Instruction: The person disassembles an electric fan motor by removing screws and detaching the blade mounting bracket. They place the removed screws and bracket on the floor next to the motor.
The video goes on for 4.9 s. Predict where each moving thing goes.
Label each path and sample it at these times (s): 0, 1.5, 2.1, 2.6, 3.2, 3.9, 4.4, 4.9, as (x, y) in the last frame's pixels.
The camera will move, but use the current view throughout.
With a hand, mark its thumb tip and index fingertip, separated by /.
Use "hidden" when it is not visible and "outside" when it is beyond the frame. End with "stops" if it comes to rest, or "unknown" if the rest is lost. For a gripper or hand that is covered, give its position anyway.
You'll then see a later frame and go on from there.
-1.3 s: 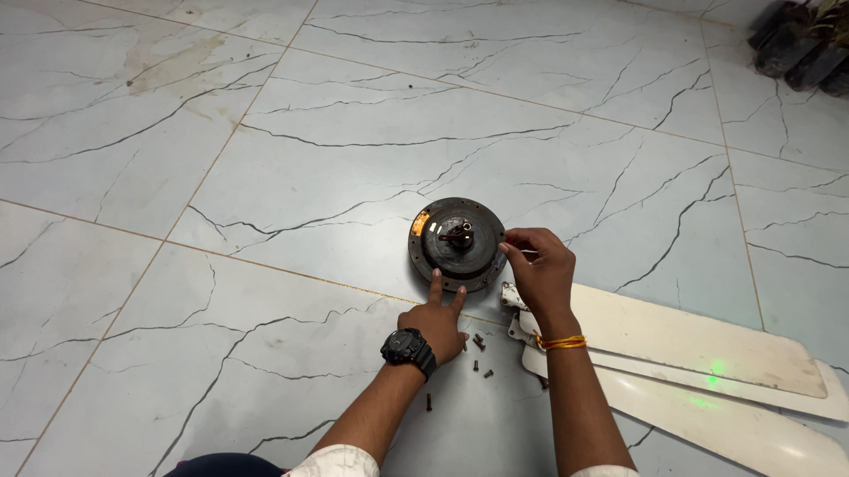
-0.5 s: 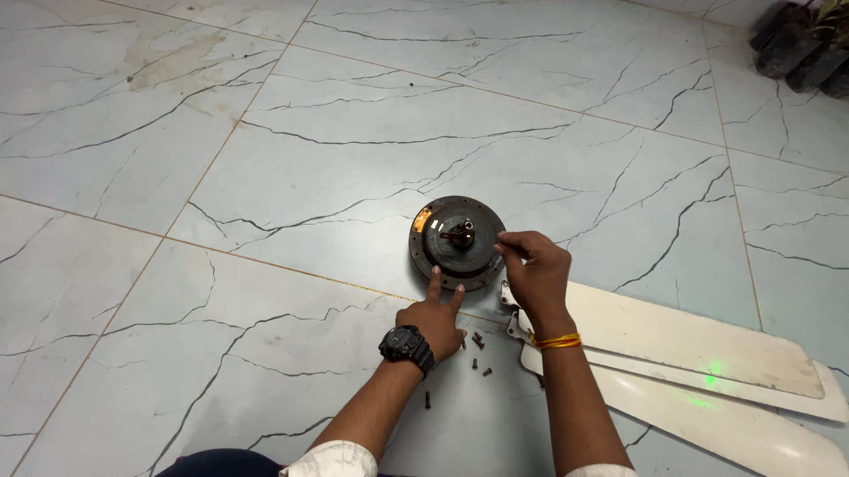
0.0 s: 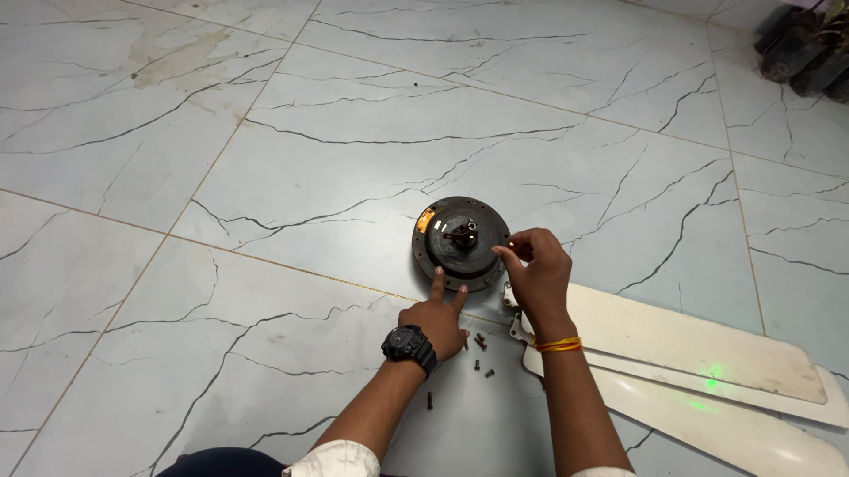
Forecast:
left hand: (463, 337)/(464, 288) (464, 332)/(465, 288) (466, 326)/(459, 283) (463, 319)/(453, 276) (460, 326)/(453, 277) (463, 324)/(446, 275) (462, 323)/(439, 272) (467, 313)/(457, 294)
right hand: (495, 247)/(514, 243) (496, 247)/(500, 238) (493, 266)/(511, 252) (488, 268)/(503, 267) (464, 278)/(474, 256) (472, 273)/(488, 242) (468, 278)/(490, 224) (471, 277)/(497, 233)

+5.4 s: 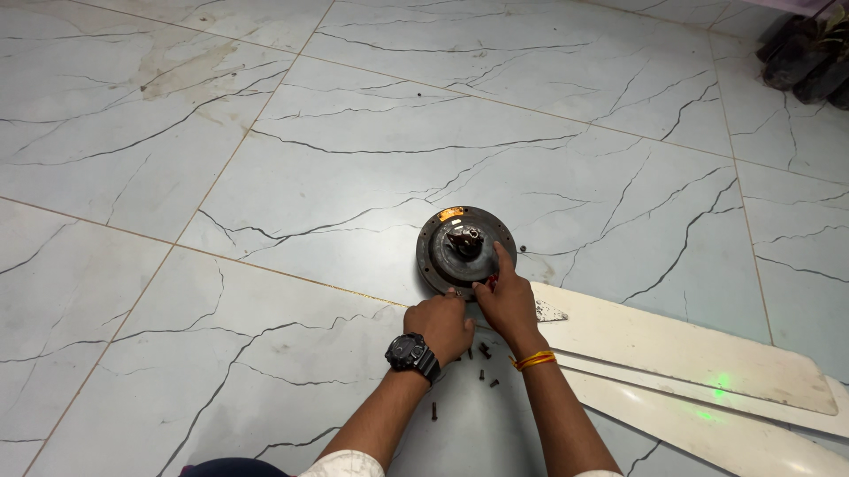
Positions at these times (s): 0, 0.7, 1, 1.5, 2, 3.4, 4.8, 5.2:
left hand: (469, 323)/(451, 299) (468, 321)/(450, 304) (468, 321)/(449, 303) (470, 322)/(455, 306) (466, 330)/(459, 283) (465, 333)/(461, 290) stops
right hand: (477, 286)/(499, 242) (476, 282)/(500, 236) (477, 282)/(502, 238) (475, 281)/(495, 242) (479, 269)/(489, 246) (480, 226)/(484, 244) stops

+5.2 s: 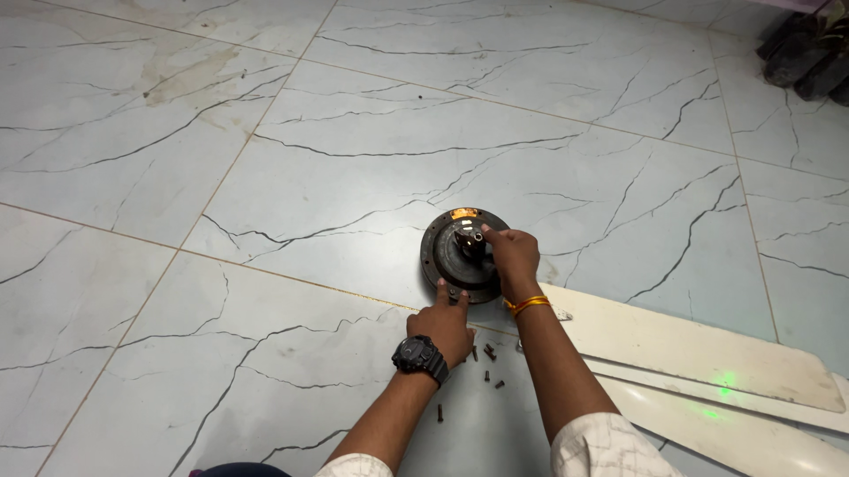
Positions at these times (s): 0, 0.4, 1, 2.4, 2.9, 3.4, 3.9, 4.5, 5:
right hand: (485, 230)/(490, 246) (485, 228)/(487, 238) (487, 228)/(491, 243) (487, 231)/(483, 235) (489, 235)/(482, 226) (489, 229)/(486, 237) (485, 230)/(486, 242) (486, 230)/(484, 238) (489, 236)/(484, 227)

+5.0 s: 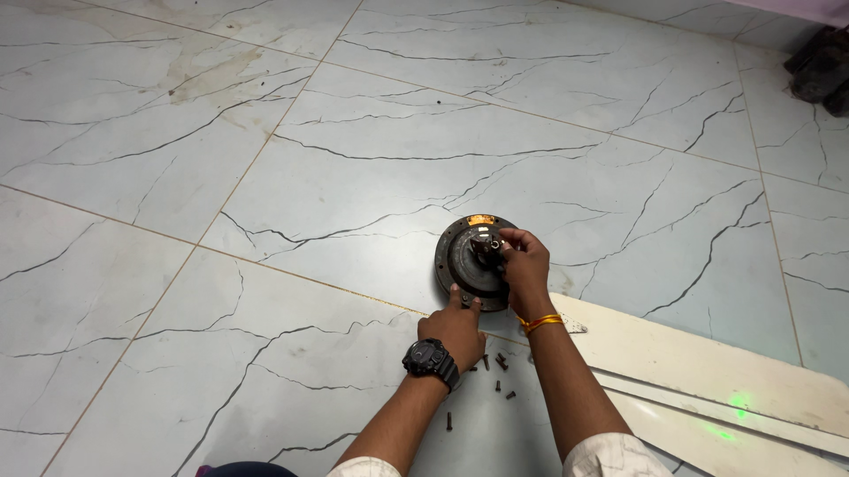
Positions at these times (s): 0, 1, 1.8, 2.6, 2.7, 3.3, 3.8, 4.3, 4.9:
small metal nut: (504, 245) (504, 245) (504, 245) (502, 245) (502, 246) (505, 247) (502, 246) (504, 246) (496, 300)
right hand: (503, 243)/(498, 234) (506, 239)/(502, 239) (504, 237)/(503, 243) (501, 239)/(506, 238) (500, 240)/(506, 234) (506, 236)/(507, 253) (501, 240)/(500, 248) (504, 240)/(501, 244) (510, 282)/(502, 288)

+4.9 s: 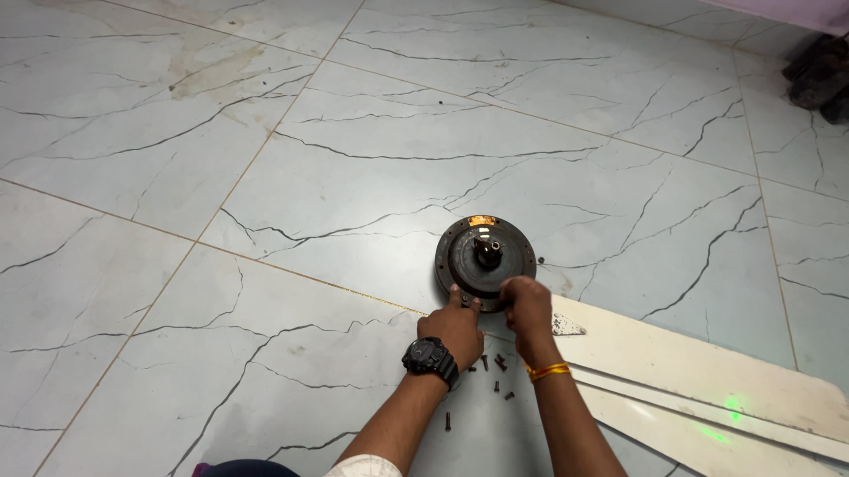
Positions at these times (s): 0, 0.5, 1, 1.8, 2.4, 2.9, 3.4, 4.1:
rusty metal bracket plate: (494, 254) (494, 254) (494, 254) (499, 258) (503, 302) (462, 390) stops
rusty metal bracket plate: (479, 249) (479, 249) (479, 249) (479, 249) (479, 249) (479, 249) (479, 254) (466, 274)
small metal nut: (498, 302) (491, 347) (491, 378) (491, 378) (491, 378) hidden hidden hidden
left hand: (478, 335)/(475, 301) (474, 339)/(478, 302) (476, 337)/(477, 301) (480, 339)/(476, 303) (481, 341)/(476, 300) (460, 348)/(475, 301) stops
right hand: (512, 285)/(504, 291) (500, 347)/(506, 353) (503, 284)/(513, 275) (502, 258)/(506, 246) (510, 307)/(514, 303) (484, 290)/(492, 291) (489, 244)/(484, 261) (480, 271)/(476, 287)

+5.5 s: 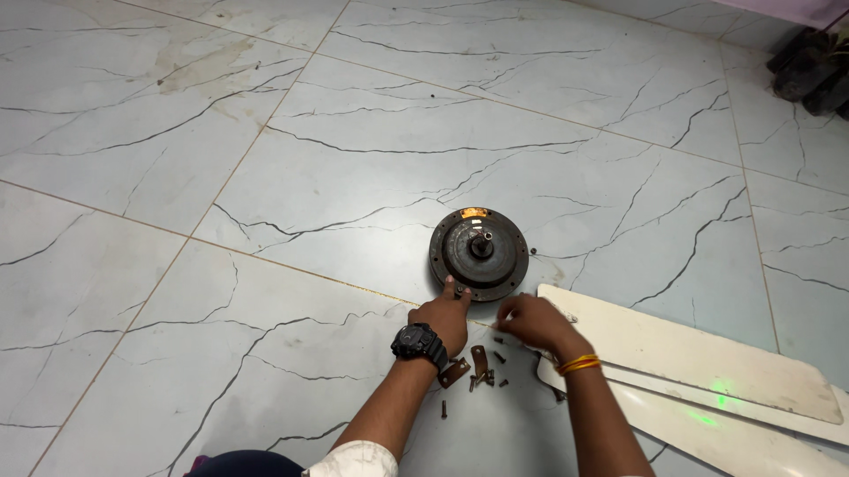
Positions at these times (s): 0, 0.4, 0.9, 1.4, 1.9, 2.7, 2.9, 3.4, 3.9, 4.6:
small dark fastener: (533, 250) (533, 250) (533, 250) (537, 256) (533, 263) (533, 266) (532, 263) (538, 274) (511, 309) (472, 359)
right hand: (498, 327)/(505, 324) (561, 317)/(575, 334) (558, 302)/(558, 300) (534, 262)/(537, 247) (536, 272)/(534, 266) (532, 268)/(535, 265) (531, 267)/(533, 263) (534, 274)/(542, 276) (476, 347)/(487, 349) (547, 348)/(566, 289)

